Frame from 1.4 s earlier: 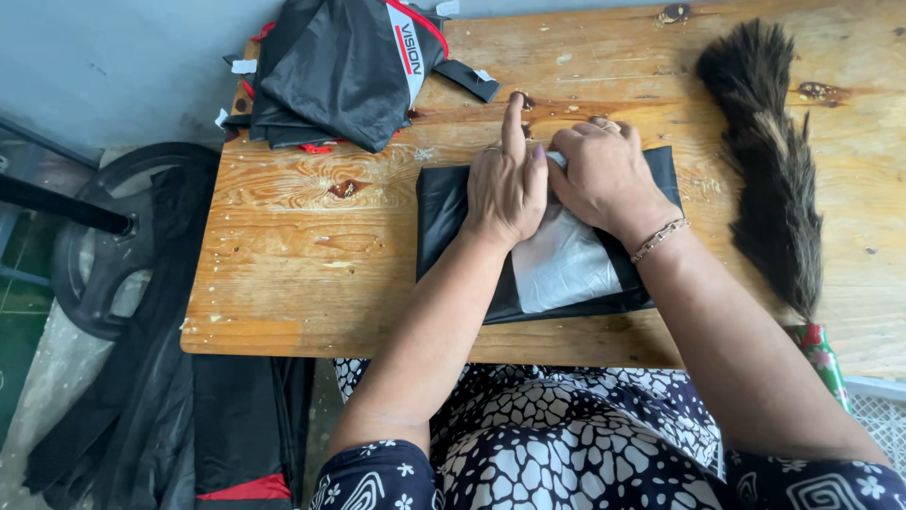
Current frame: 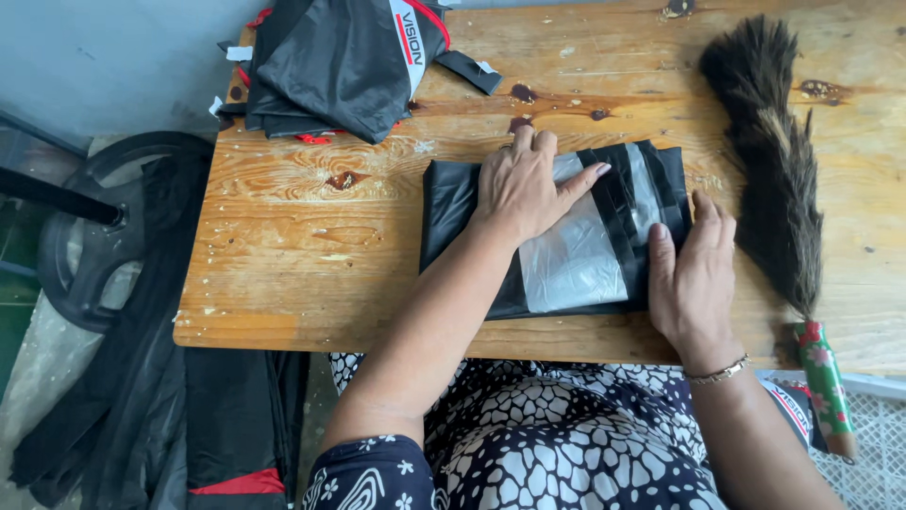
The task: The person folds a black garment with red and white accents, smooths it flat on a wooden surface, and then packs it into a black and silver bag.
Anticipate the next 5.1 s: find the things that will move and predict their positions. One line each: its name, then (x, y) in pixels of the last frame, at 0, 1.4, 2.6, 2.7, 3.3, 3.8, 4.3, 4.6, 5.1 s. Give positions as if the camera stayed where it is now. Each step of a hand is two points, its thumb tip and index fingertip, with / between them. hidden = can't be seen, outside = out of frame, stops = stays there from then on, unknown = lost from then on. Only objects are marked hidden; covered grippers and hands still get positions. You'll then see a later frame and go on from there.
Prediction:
black garment with silver stripes: (555, 235) (556, 227) (551, 229) (550, 230) (556, 225) (572, 206) (576, 195) (583, 216) (577, 209)
left hand: (601, 167)/(549, 158) (571, 120)/(542, 153) (527, 145)/(500, 159) (528, 148)/(502, 160) (555, 167)/(506, 142) (516, 118)/(520, 135) (478, 97)/(480, 136) (523, 134)/(483, 124) (554, 290)/(560, 187)
right hand: (656, 228)/(698, 190) (552, 257)/(574, 192) (571, 168)/(611, 128) (582, 170)/(604, 136) (674, 151)/(665, 145) (568, 320)/(612, 350) (534, 266)/(540, 268) (536, 263)/(536, 263) (563, 251)/(558, 250)

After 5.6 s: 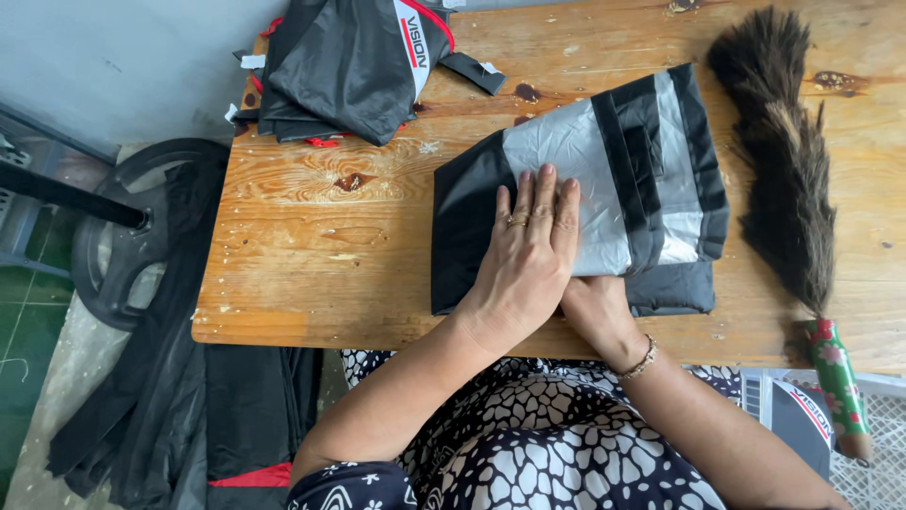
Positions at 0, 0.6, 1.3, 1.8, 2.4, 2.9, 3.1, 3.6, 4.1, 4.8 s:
black garment with silver stripes: (583, 205) (574, 218) (571, 225) (573, 226) (584, 229) (582, 234) (586, 237) (586, 238) (598, 230) (598, 214)
left hand: (558, 228)/(574, 180) (563, 279)/(591, 213) (549, 281)/(594, 217) (609, 261)/(577, 185) (615, 273)/(585, 190) (625, 274)/(596, 172) (624, 279)/(601, 169) (625, 274)/(626, 183) (632, 268)/(617, 174) (638, 251)/(609, 158)
right hand: (560, 279)/(548, 269) (596, 306)/(573, 327) (637, 242)/(659, 249) (653, 212)/(682, 197) (609, 157)/(626, 152) (622, 169)/(650, 162) (655, 164)/(687, 194) (677, 176)/(736, 164) (706, 205)/(703, 202) (649, 290)/(750, 227)

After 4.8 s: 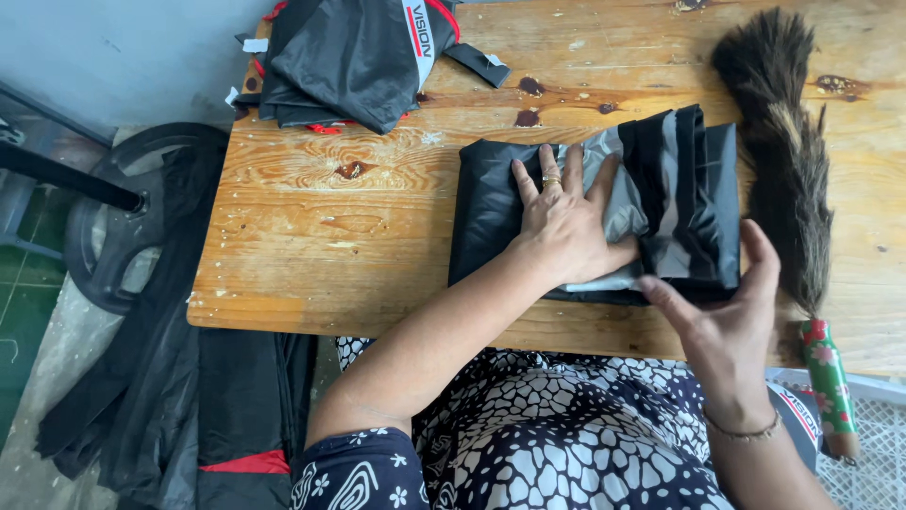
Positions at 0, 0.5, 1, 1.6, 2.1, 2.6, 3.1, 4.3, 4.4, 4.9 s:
black garment with silver stripes: (600, 210) (627, 206) (633, 196) (635, 186) (595, 190) (607, 191) (607, 207) (582, 112) (584, 117) (588, 133)
left hand: (639, 247)/(613, 155) (628, 203)/(644, 148) (637, 202)/(641, 148) (627, 195)/(612, 147) (545, 137)/(548, 145) (583, 127)/(530, 96) (623, 136)/(548, 135) (551, 181)/(540, 126) (553, 190)/(548, 129) (563, 195)/(554, 150)
right hand: (649, 285)/(752, 225) (734, 253)/(707, 181) (623, 239)/(663, 213) (663, 252)/(661, 242) (634, 282)/(607, 221) (553, 294)/(524, 260) (664, 204)/(751, 161) (610, 175)/(603, 84) (623, 186)/(614, 31) (590, 198)/(622, 116)

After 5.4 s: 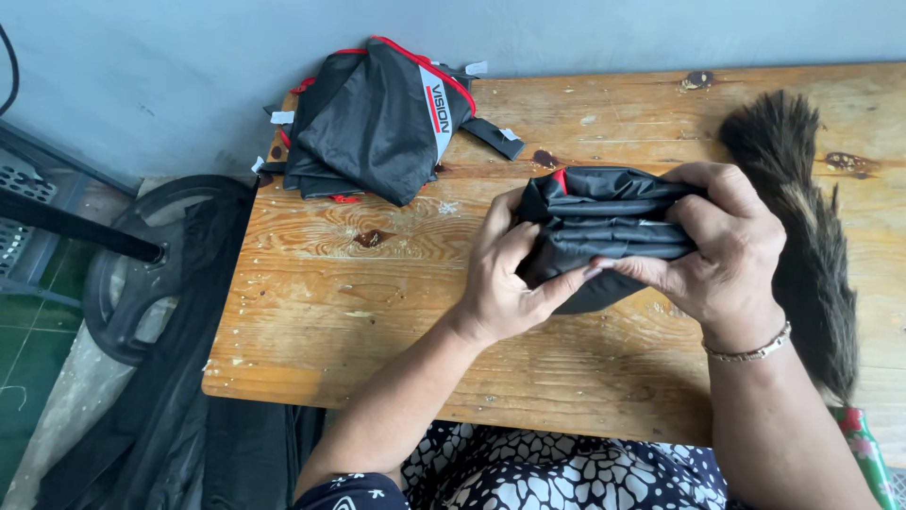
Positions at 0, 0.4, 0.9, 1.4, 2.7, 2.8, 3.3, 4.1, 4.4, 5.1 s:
black garment with silver stripes: (606, 231) (600, 228) (571, 264) (591, 290) (584, 256) (584, 257) (589, 244) (594, 245) (591, 248) (589, 259)
left hand: (598, 266)/(560, 238) (602, 291)/(530, 185) (545, 270)/(544, 221) (584, 269)/(579, 238) (531, 225)/(522, 217) (533, 224)/(517, 225) (518, 239)/(507, 247) (554, 227)/(515, 284) (562, 215)/(522, 234) (529, 217)/(507, 203)
right hand: (603, 269)/(669, 221) (602, 252)/(675, 218) (618, 218)/(664, 142) (601, 210)/(607, 213) (610, 181)/(623, 206) (612, 181)/(626, 207) (639, 174)/(647, 204) (631, 171)/(647, 207) (618, 175)/(634, 204) (593, 185)/(614, 205)

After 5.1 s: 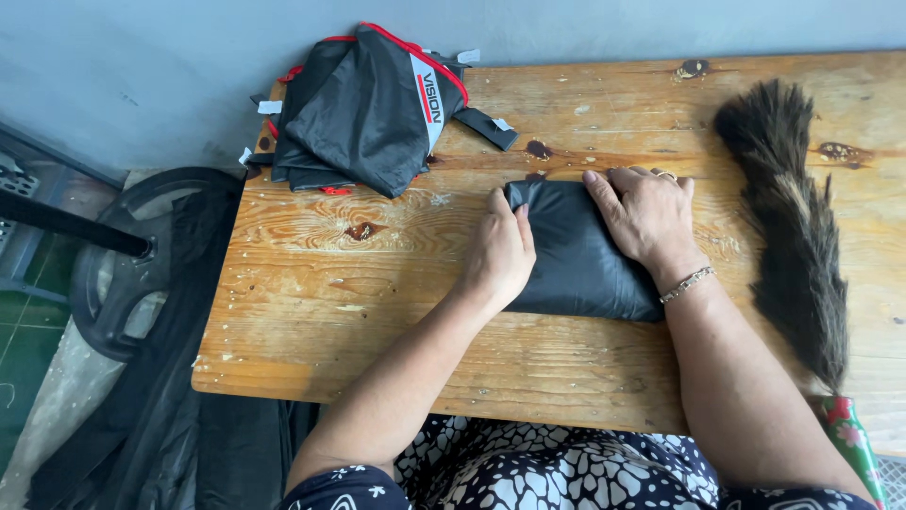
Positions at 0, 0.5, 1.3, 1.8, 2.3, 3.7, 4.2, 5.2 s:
black garment with silver stripes: (583, 251) (582, 250) (578, 254) (581, 256) (575, 256) (558, 239) (577, 198) (556, 239)
left hand: (522, 209)/(501, 194) (548, 194)/(539, 141) (564, 200)/(534, 196) (557, 205)/(532, 198) (571, 200)/(536, 193) (559, 219)/(518, 133) (548, 229)/(535, 152) (567, 296)/(551, 219)
right hand: (587, 176)/(608, 197) (585, 174)/(609, 199) (588, 175)/(606, 196) (546, 195)/(577, 165) (569, 191)/(606, 163) (571, 261)/(613, 196) (575, 253)/(603, 190) (574, 263)/(585, 217)

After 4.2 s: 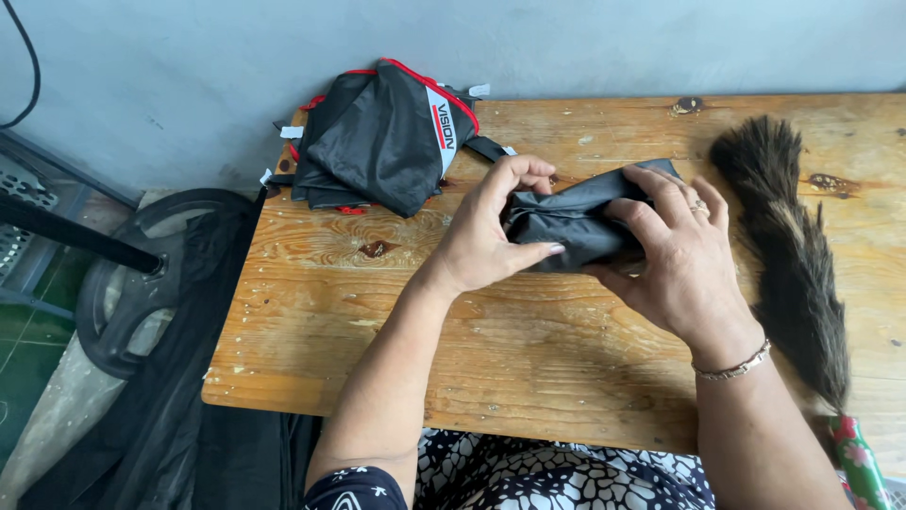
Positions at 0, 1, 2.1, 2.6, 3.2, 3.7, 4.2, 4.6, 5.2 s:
black garment with silver stripes: (587, 217) (567, 256) (617, 233) (606, 246) (601, 257) (598, 255) (605, 237) (585, 284) (579, 290)
left hand: (561, 246)/(550, 173) (579, 309)/(563, 236) (601, 304)/(580, 178) (605, 307)/(580, 184) (598, 304)/(565, 213) (591, 282)/(549, 213) (579, 209)/(530, 170) (543, 200)/(507, 192) (535, 209)/(516, 193)
right hand: (585, 270)/(612, 210) (584, 280)/(594, 236) (605, 293)/(657, 184) (596, 296)/(620, 216) (593, 299)/(642, 204) (601, 273)/(659, 208) (636, 201)/(699, 164) (597, 216)/(640, 173) (549, 268)/(588, 208)

